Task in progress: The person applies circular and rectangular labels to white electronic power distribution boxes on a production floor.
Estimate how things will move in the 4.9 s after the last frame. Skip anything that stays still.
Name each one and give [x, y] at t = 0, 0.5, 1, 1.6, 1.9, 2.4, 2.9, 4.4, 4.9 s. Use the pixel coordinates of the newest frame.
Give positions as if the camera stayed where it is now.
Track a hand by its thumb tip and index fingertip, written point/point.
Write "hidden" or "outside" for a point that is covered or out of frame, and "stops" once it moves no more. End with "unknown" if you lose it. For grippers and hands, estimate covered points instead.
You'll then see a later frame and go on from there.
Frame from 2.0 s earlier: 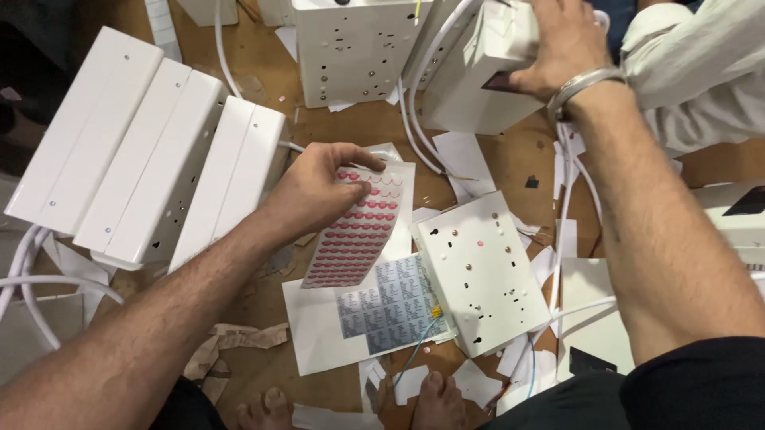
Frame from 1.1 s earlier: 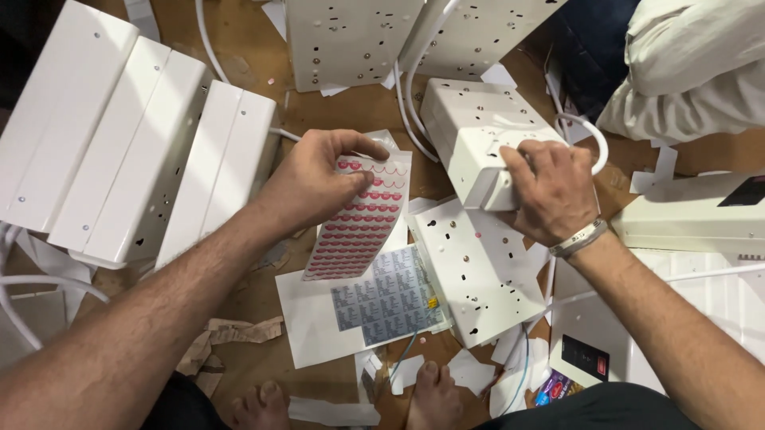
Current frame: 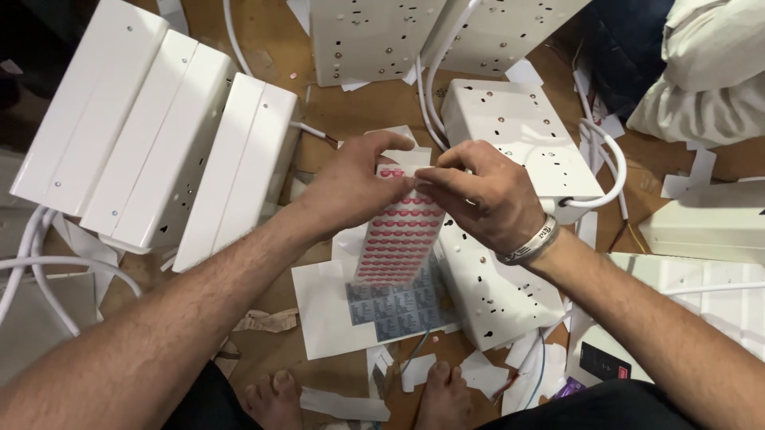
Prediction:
sheet of round red stickers: [400, 229] [403, 224] [405, 214] [397, 213] [393, 213] [397, 208] [410, 213] [365, 209] [361, 183]
white power box with cable: [514, 137] [514, 137] [514, 137] [514, 137] [514, 137] [514, 137] [513, 151] [377, 9] [384, 11]
small round red sticker: hidden [418, 179] [489, 112] [518, 110] [517, 109] hidden hidden hidden hidden
left hand: [410, 183]/[408, 148] [407, 179]/[404, 147] [397, 172]/[399, 145] [388, 171]/[389, 142] [384, 172]/[385, 142] [388, 171]/[392, 140] [400, 166]/[404, 132] [354, 142]/[362, 120] [346, 130]/[354, 116]
right hand: [427, 191]/[424, 171] [431, 194]/[430, 176] [497, 115]/[497, 110] [520, 111]/[530, 109] [520, 114]/[530, 108] [576, 138]/[567, 103] [547, 214]/[536, 170] [396, 24]/outside [393, 26]/[389, 14]

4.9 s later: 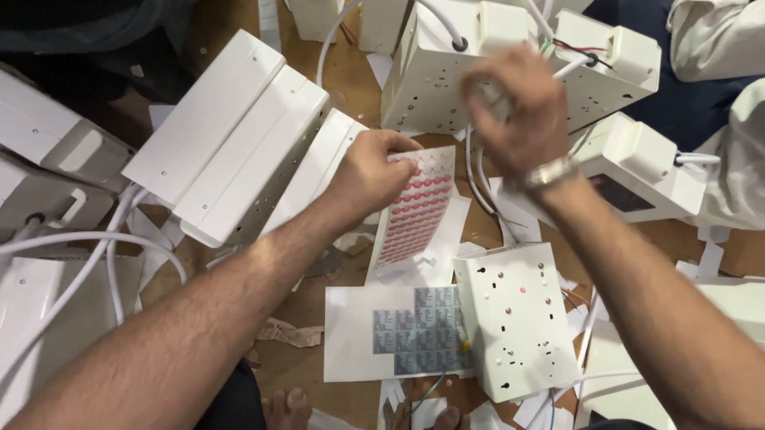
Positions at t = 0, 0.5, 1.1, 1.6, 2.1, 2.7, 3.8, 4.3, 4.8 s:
sheet of round red stickers: [415, 211] [433, 224] [419, 207] [384, 176] [382, 176] [386, 180] stops
small round red sticker: hidden [421, 166] [446, 146] [429, 120] [421, 120] [423, 121] [426, 114] hidden hidden
left hand: [412, 165]/[418, 155] [407, 168]/[403, 144] [380, 162]/[375, 133] [356, 145]/[353, 121] [353, 143]/[349, 122] [356, 141]/[353, 122] [357, 143]/[357, 124] [357, 141]/[356, 120] [365, 139]/[375, 132]
right hand: [469, 90]/[469, 81] [426, 177]/[429, 159] [443, 157]/[444, 150] [427, 121]/[425, 122] [420, 118]/[416, 121] [425, 121]/[422, 124] [426, 113]/[421, 116] [422, 123]/[421, 123] [419, 124]/[414, 126]

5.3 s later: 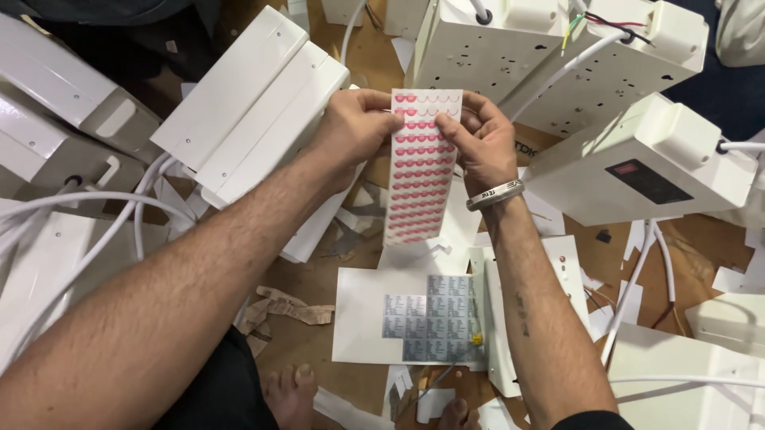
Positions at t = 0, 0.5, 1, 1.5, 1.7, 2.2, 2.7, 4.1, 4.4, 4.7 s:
sheet of round red stickers: [422, 165] [410, 162] [404, 166] [424, 162] [427, 144] [445, 134] [451, 131] [485, 145] [619, 299] [641, 339]
small round red sticker: hidden hidden [416, 105] [462, 91] [532, 108] [542, 110] [543, 112] hidden hidden hidden
left hand: [399, 118]/[402, 109] [408, 115]/[413, 116] [410, 109]/[418, 103] [398, 105]/[403, 103] [394, 111]/[397, 109] [399, 113]/[402, 123] [402, 113]/[408, 122] [424, 82]/[431, 72] [429, 153]/[429, 129] [435, 172]/[430, 151]
right hand: [442, 118]/[449, 95] [416, 119]/[426, 96] [420, 110]/[428, 94] [455, 98]/[456, 94] [534, 106]/[528, 108] [546, 109]/[536, 109] [546, 110]/[536, 113] [481, 131]/[479, 113] [600, 246]/[604, 227] [631, 296]/[643, 295]

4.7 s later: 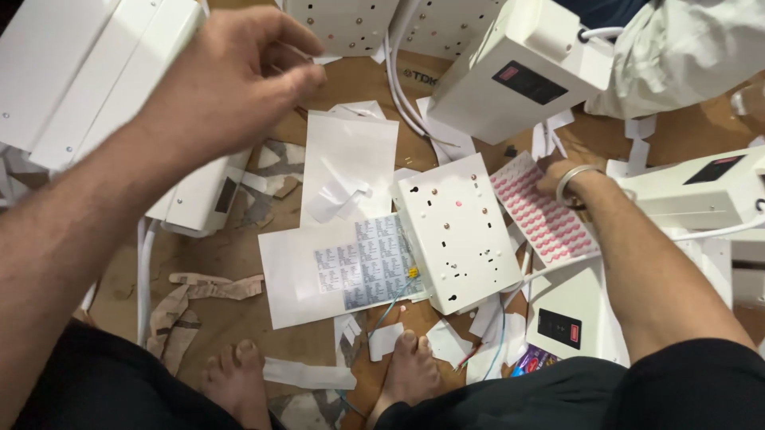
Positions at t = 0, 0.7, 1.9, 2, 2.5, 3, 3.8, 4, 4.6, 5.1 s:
sheet of round red stickers: [544, 213] [452, 222] stops
white power box with cable: [458, 233] [450, 231] [323, 84] [324, 93] [330, 118] [336, 112] [305, 75] [307, 75] [296, 80] [297, 82]
sheet of silver rectangular labels: [342, 271] [342, 271] [342, 271] [342, 271] [344, 263] [342, 262] [373, 185] [369, 182] [362, 181] [360, 184]
silver rectangular printed label: hidden hidden hidden hidden hidden hidden [398, 132] [391, 127] [381, 127] [382, 129]
left hand: [311, 74]/[304, 54] [322, 60]/[322, 50] outside/[338, 1] [344, 6]/[341, 8] [365, 76]/[347, 28] [370, 75]/[345, 22] [359, 113]/[347, 99] [361, 117]/[350, 103] [357, 103]/[357, 97] [357, 103]/[357, 97]
right hand: [542, 189]/[552, 186] [465, 203]/[470, 207] [365, 169]/[393, 114] [363, 176]/[395, 122] [365, 240]/[369, 218] [359, 233]/[360, 222] [404, 125]/[389, 119] [397, 124]/[382, 116] [387, 128]/[362, 103] [389, 123]/[367, 103]

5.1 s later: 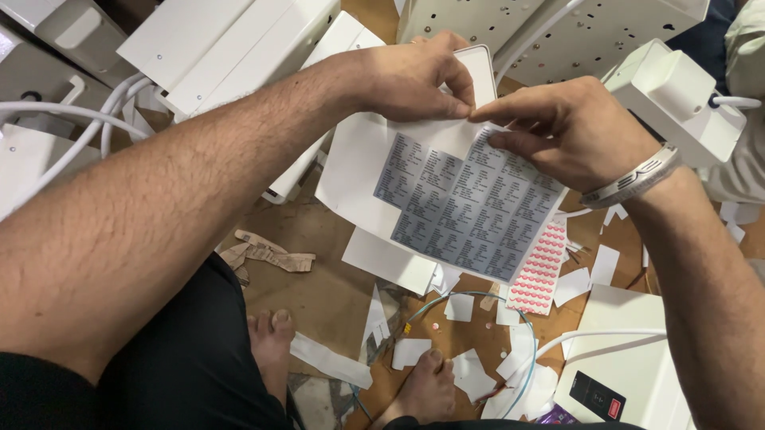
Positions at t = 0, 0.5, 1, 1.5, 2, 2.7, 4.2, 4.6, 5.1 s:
white power box with cable: [478, 75] [480, 75] [480, 73] [482, 75] [465, 135] [473, 138] [479, 164] [473, 167] [478, 176]
sheet of silver rectangular labels: [440, 193] [440, 191] [441, 192] [448, 192] [384, 253] [369, 265] stops
silver rectangular printed label: [486, 146] [488, 146] [489, 147] [527, 154] [517, 121] [518, 85] [531, 127] [512, 140] [490, 148]
left hand: [464, 117]/[463, 112] [470, 120]/[463, 113] [467, 114]/[464, 108] [465, 111]/[464, 103] [439, 95]/[490, 80] [508, 79]/[490, 80] [493, 93]/[517, 82] [481, 97]/[515, 91] [514, 96]/[510, 105]
right hand: [495, 142]/[479, 118] [494, 139]/[478, 119] [500, 135]/[494, 126] [548, 146]/[538, 133] [531, 123]/[526, 94] [527, 91]/[538, 55] [538, 148]/[526, 153] [524, 155]/[515, 164] [503, 163]/[491, 175]

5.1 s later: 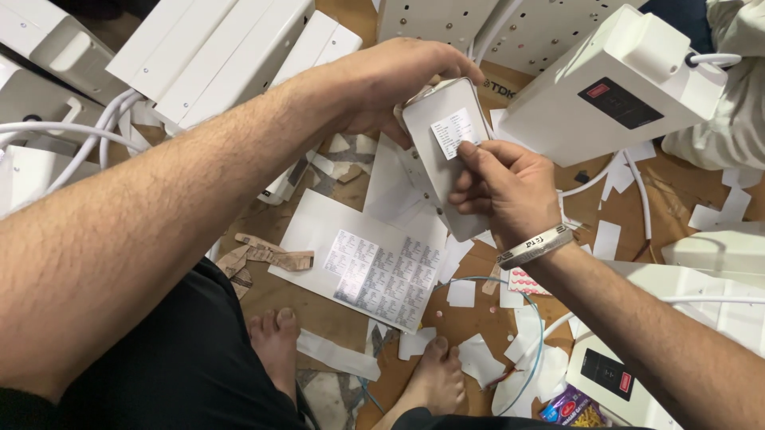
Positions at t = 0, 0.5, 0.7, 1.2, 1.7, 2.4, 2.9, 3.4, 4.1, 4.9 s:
white power box with cable: [445, 161] [443, 163] [441, 163] [444, 162] [443, 163] [442, 162] [435, 139] [438, 141] [444, 137] [443, 134]
silver rectangular printed label: [454, 133] [452, 134] [452, 135] [452, 133] [452, 134] [453, 134] [432, 110] [431, 110] [436, 105] [440, 101]
left hand: [467, 76]/[470, 87] [458, 80]/[476, 80] [451, 85]/[476, 77] [440, 119]/[478, 80] [446, 118]/[477, 83] [450, 128]/[476, 85] [435, 106]/[456, 60] [448, 117]/[451, 59] [428, 125]/[461, 49] [430, 71]/[458, 41]
right hand: [469, 146]/[460, 159] [465, 146]/[458, 163] [466, 147]/[459, 164] [467, 147]/[459, 162] [466, 147]/[456, 163] [468, 147]/[455, 158] [456, 165]/[457, 186] [463, 138]/[472, 122] [472, 133]/[477, 119] [476, 134]/[475, 125]

